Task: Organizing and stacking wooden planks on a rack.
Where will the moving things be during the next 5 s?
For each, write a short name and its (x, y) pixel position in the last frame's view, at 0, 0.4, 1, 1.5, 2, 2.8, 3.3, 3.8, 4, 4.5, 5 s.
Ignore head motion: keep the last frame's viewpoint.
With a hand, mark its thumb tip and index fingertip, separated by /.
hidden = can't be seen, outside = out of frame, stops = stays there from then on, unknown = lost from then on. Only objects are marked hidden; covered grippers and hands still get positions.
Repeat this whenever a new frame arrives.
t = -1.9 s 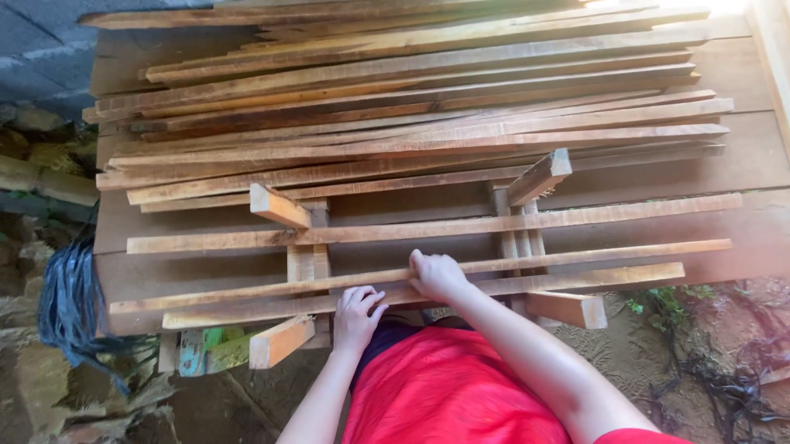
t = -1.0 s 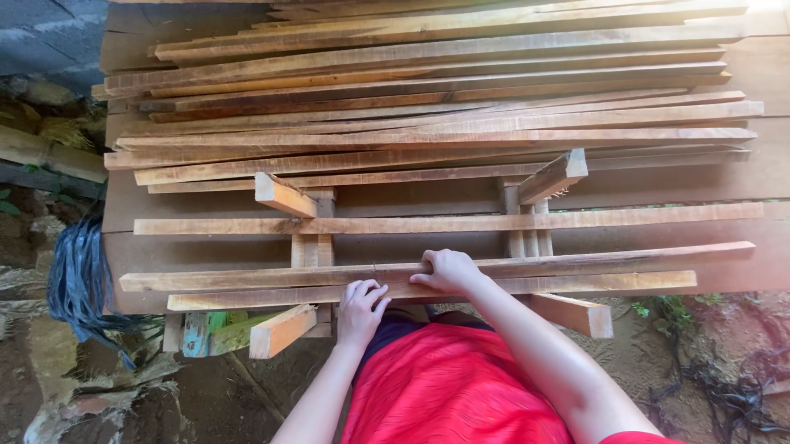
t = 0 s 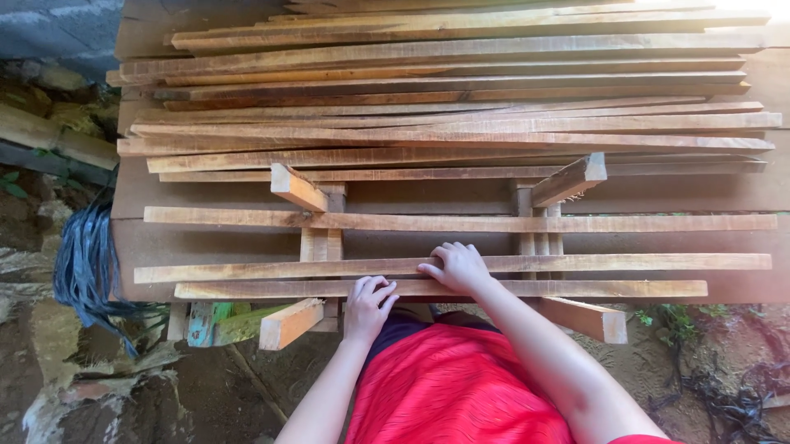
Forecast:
reddish-brown wooden plank: (453, 138) (453, 138) (453, 138) (453, 138) (453, 132) (438, 252) (435, 254) (434, 247) (433, 256) stops
left hand: (395, 297)/(393, 286) (394, 298)/(392, 286) (396, 299)/(393, 288) (423, 207)/(415, 193) (400, 138)/(399, 125) (386, 264)/(386, 244) (400, 262)/(390, 243) (399, 257)/(388, 240) (400, 259)/(389, 245) (396, 280)/(392, 264) (395, 292)/(390, 269)
right hand: (421, 268)/(437, 258) (418, 275)/(439, 267) (414, 284)/(445, 276) (447, 180)/(458, 170) (488, 137)/(494, 121) (464, 262)/(472, 243) (456, 261)/(465, 242) (454, 250)/(464, 236) (452, 255)/(465, 245) (431, 263)/(444, 249) (425, 267)/(449, 259)

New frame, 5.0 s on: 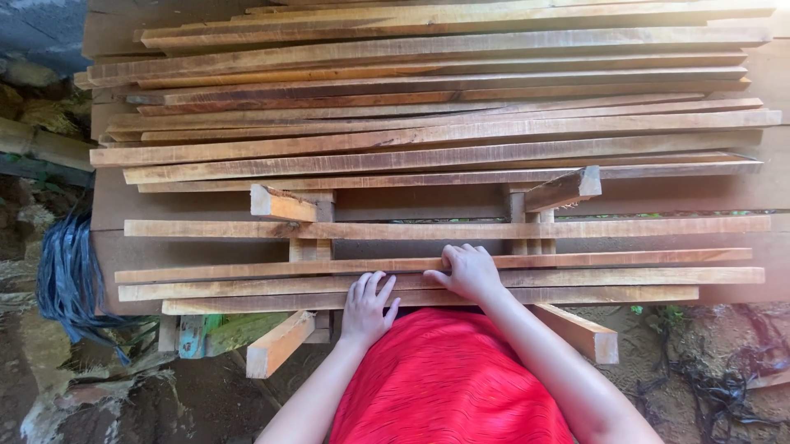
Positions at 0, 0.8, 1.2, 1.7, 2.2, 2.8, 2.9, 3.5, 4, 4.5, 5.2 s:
left hand: (396, 301)/(390, 278) (402, 309)/(389, 279) (402, 306)/(390, 278) (402, 306)/(389, 277) (402, 305)/(390, 276) (402, 304)/(390, 275) (402, 304)/(390, 275) (402, 307)/(390, 278) (402, 305)/(390, 277) (405, 277)/(396, 265) (395, 148)/(373, 116)
right hand: (427, 275)/(451, 267) (426, 271)/(438, 254) (428, 265)/(439, 251) (427, 264)/(441, 252) (428, 267)/(441, 253) (423, 266)/(429, 247) (425, 268)/(429, 250) (418, 267)/(435, 252) (417, 266)/(434, 254) (455, 201)/(461, 200) (462, 132)/(483, 104)

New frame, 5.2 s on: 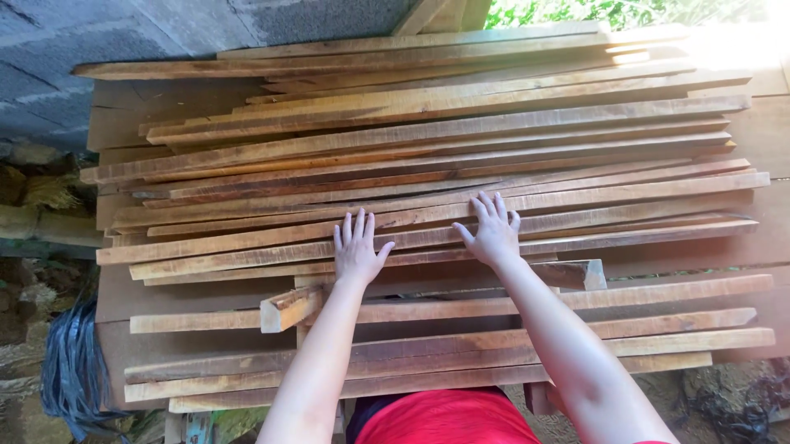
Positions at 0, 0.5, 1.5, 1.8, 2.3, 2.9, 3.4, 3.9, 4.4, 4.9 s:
golden-brown wooden plank: (442, 106) (442, 106) (442, 106) (442, 106) (442, 106) (442, 106) (442, 106) (442, 113) (440, 132) (439, 134)
left hand: (391, 242)/(367, 211) (382, 206)/(370, 211) (383, 199)/(366, 188) (388, 202)/(361, 189) (381, 196)/(364, 178) (380, 189)/(366, 158) (370, 176)/(367, 156) (378, 131)/(359, 104) (376, 161)/(365, 122) (373, 128)/(359, 116)
right hand: (456, 226)/(475, 197) (464, 195)/(477, 192) (449, 190)/(472, 188) (452, 192)/(471, 180) (460, 184)/(475, 160) (459, 178)/(481, 145) (459, 158)/(484, 146) (468, 123)/(489, 86) (483, 151)/(487, 110) (479, 116)/(489, 93)

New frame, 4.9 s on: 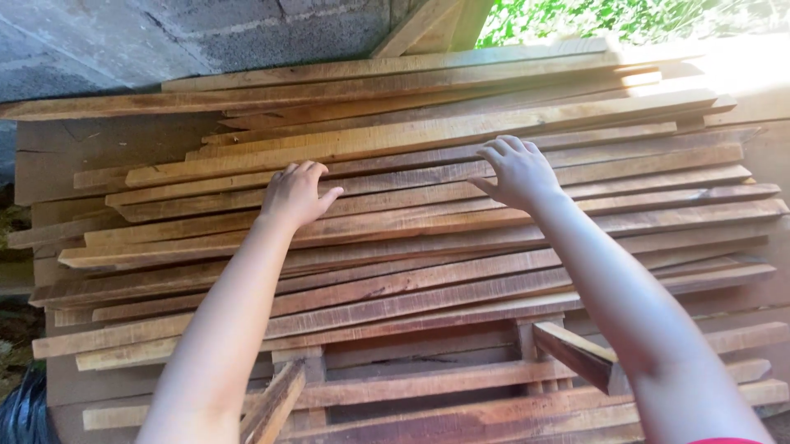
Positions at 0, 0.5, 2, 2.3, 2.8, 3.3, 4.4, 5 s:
shorter yellowish wooden plank: (420, 132) (417, 143) outside outside (427, 443) (429, 421) (428, 407) (435, 416)
long tan wooden plank: (437, 380) (437, 380) (441, 401) (442, 399) (432, 423) stops
left hand: (344, 195)/(326, 176) (373, 171)/(353, 137) outside outside outside/(386, 423) (391, 431)/(377, 406) (397, 436)/(371, 396) (396, 439)/(369, 404)
right hand: (469, 181)/(480, 151) (463, 147)/(471, 127) (433, 417)/(435, 390) (434, 401)/(445, 381) outside/(433, 429) (428, 437)/(429, 413) (420, 423)/(444, 386) (429, 425)/(447, 398)

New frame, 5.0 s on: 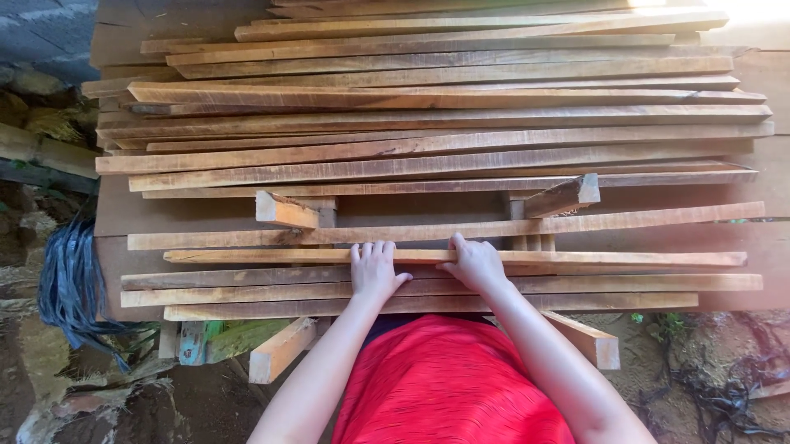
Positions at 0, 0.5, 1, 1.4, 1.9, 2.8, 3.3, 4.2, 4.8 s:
left hand: (408, 277)/(388, 245) (403, 263)/(386, 247) (400, 275)/(382, 244) (399, 272)/(380, 240) (401, 276)/(380, 245) (400, 277)/(381, 244) (399, 277)/(382, 244) (408, 311)/(387, 268) (382, 177)/(373, 150)
right hand: (439, 267)/(456, 247) (437, 262)/(440, 244) (433, 268)/(447, 242) (425, 268)/(445, 240) (424, 267)/(444, 238) (422, 270)/(442, 238) (425, 256)/(440, 241) (421, 272)/(436, 236) (453, 173)/(470, 143)

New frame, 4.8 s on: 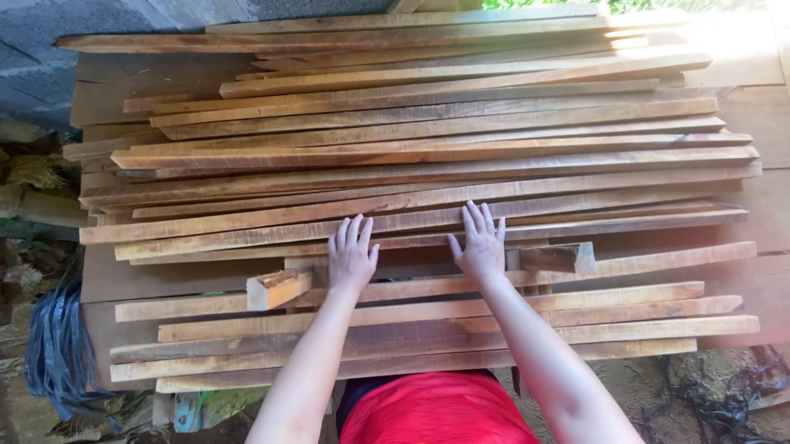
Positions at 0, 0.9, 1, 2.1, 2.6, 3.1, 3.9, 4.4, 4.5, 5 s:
saw-marked greyish wooden plank: (427, 218) (428, 231) (426, 271) (443, 383) (446, 375) (443, 387) (441, 379) stops
left hand: (377, 244)/(366, 217) (374, 251)/(359, 224) (367, 294)/(346, 272) (366, 405)/(353, 383) (365, 404)/(358, 381) (384, 411)/(366, 386) (386, 400)/(379, 380) (387, 402)/(383, 384) (390, 405)/(386, 382) (389, 401)/(386, 378)
right hand: (450, 237)/(467, 207) (469, 240)/(490, 213) (479, 277)/(503, 255) (447, 406)/(457, 380) (451, 398)/(460, 369) (437, 413)/(446, 383) (443, 402)/(447, 375) (430, 403)/(447, 384) (433, 407)/(442, 384) (440, 401)/(446, 375)

